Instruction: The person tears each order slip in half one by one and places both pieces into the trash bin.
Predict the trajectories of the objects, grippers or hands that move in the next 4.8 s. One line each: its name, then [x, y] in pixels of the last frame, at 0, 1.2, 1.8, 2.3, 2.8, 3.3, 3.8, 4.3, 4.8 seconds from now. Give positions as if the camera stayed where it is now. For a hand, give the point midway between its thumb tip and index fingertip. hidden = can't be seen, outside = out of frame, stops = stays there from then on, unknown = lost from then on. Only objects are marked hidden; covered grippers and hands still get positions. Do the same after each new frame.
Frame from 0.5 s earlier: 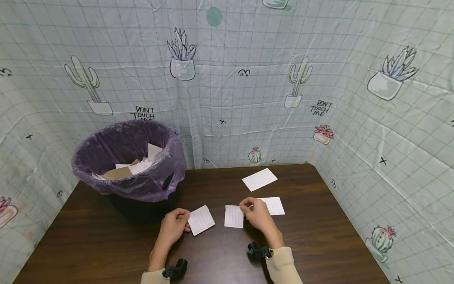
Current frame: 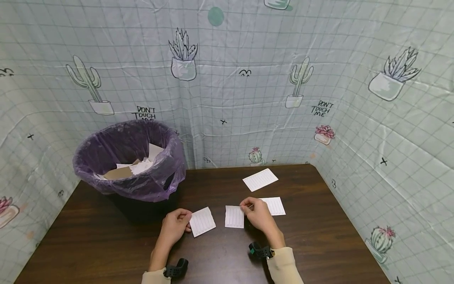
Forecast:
torn half of lined white slip: [202, 222] [196, 224] [187, 219] [178, 201] [148, 173] [130, 163] [113, 156] [110, 156] [116, 155]
torn half of lined white slip: [235, 217] [233, 218] [228, 201] [212, 183] [189, 173] [175, 158] [162, 144] [152, 140] [146, 141]
left hand: [194, 214] [189, 215] [180, 209] [168, 192] [134, 170] [112, 156] [95, 151] [93, 151] [98, 153]
right hand: [243, 206] [240, 205] [235, 189] [219, 171] [197, 161] [184, 145] [174, 133] [164, 130] [159, 132]

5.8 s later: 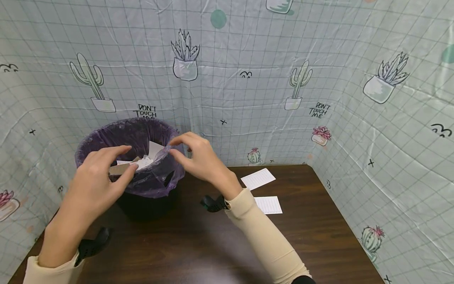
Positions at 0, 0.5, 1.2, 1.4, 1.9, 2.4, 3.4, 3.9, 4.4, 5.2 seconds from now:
lined white order slip: [266, 205] [266, 205] [266, 205] [266, 205] [266, 205] [264, 205] [253, 208] [242, 214] [232, 222] [222, 224]
left hand: [137, 158] [177, 174] [217, 200] [224, 205] [237, 210] [241, 213] [234, 215] [226, 213] [221, 212] [218, 214]
right hand: [174, 149] [214, 167] [252, 194] [259, 197] [264, 198] [264, 198] [254, 202] [242, 206] [231, 212] [223, 215]

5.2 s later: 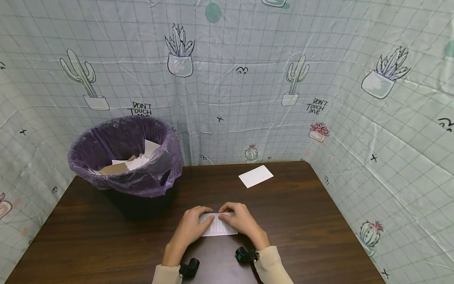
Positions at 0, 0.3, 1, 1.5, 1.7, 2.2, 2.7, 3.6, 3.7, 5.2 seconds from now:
left hand: [216, 212] [216, 215] [216, 216] [214, 217] [212, 215] [209, 213] [203, 213] stops
right hand: [221, 213] [220, 214] [218, 216] [216, 218] [217, 217] [226, 209] [233, 206] stops

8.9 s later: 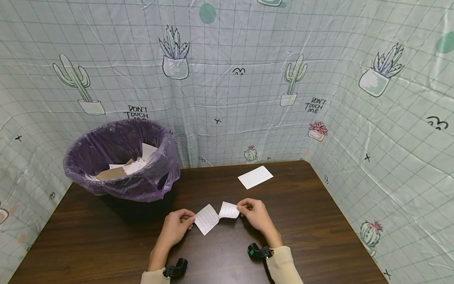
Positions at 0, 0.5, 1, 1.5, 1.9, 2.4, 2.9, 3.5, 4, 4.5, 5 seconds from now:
torn half of lined white slip: hidden hidden hidden hidden [232, 213] [236, 211] [236, 211] [234, 211] [234, 211] [232, 209] [231, 203]
left hand: [198, 217] [198, 217] [198, 217] [197, 217] [197, 217] [197, 217] [197, 217] [198, 216] [198, 215] [194, 212] [193, 207]
right hand: [239, 206] [239, 206] [240, 205] [241, 205] [243, 204] [246, 203] [246, 203] [245, 203] [243, 201] [241, 199] [239, 194]

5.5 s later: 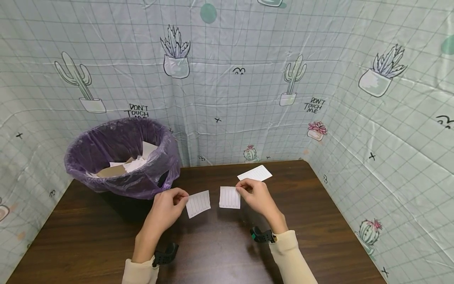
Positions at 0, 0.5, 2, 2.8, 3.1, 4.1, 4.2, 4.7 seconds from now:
torn half of lined white slip: [198, 204] [195, 198] [138, 163] [113, 151] hidden hidden hidden hidden
torn half of lined white slip: [230, 197] [227, 191] [171, 148] [146, 140] [144, 144] hidden hidden hidden
left hand: [189, 197] [187, 192] [125, 158] [99, 149] [102, 150] [158, 162] [169, 165] [201, 181]
right hand: [238, 188] [236, 181] [186, 137] [161, 132] [156, 135] [178, 141] [184, 143] [216, 160]

